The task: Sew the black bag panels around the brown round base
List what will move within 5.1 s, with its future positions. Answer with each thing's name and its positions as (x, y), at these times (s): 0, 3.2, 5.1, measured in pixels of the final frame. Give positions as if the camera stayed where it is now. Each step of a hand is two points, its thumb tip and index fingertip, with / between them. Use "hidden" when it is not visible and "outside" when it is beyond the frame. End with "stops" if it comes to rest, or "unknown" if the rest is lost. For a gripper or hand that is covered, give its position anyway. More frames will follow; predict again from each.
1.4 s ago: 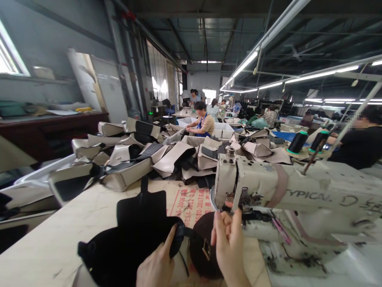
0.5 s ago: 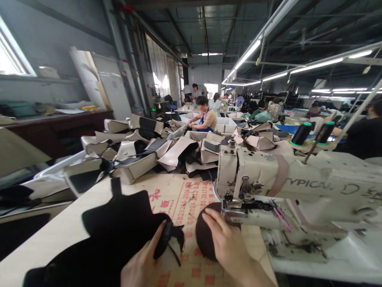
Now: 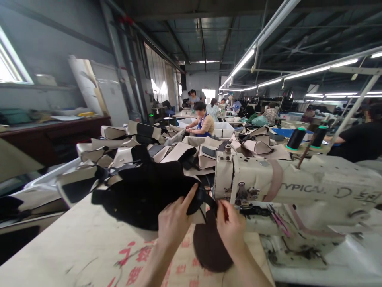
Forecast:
black and beige bag: (149, 194) outside (239, 263)
left hand: (182, 212)/(194, 186) outside/(219, 272) (242, 270)/(239, 280)
right hand: (220, 207)/(218, 204) outside/(244, 258) (254, 272)/(245, 275)

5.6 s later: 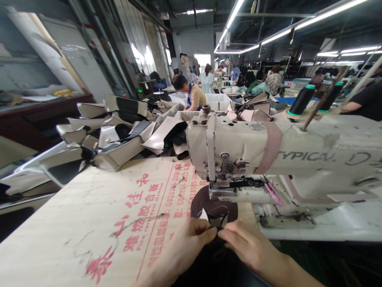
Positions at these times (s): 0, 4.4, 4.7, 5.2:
black and beige bag: (214, 255) (177, 222) (175, 225) (175, 230)
left hand: (218, 229)/(205, 244) (203, 183)/(198, 182) (203, 184)/(198, 184) (204, 185)/(198, 186)
right hand: (228, 248)/(219, 241) (209, 192)/(202, 192) (208, 192)/(203, 194) unknown

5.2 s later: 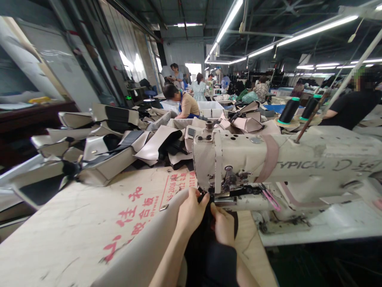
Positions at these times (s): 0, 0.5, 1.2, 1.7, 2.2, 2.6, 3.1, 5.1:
black and beige bag: (179, 247) (178, 249) (183, 252) (183, 252) (187, 244) (188, 236) (189, 239) (155, 244)
left hand: (206, 195)/(200, 197) (205, 194)/(201, 195) (206, 194)/(202, 191) (207, 195)/(200, 197) (205, 191)/(199, 191) (204, 190)/(201, 187) (204, 189)/(201, 189) (162, 234)/(167, 231)

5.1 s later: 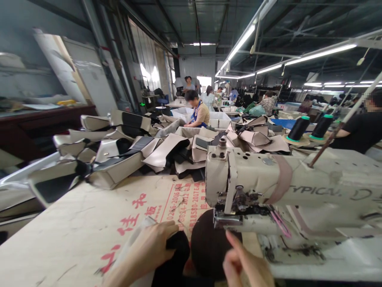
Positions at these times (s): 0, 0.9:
black and beige bag: (158, 259) outside
left hand: (166, 248)/(170, 245) (158, 254)/(167, 248)

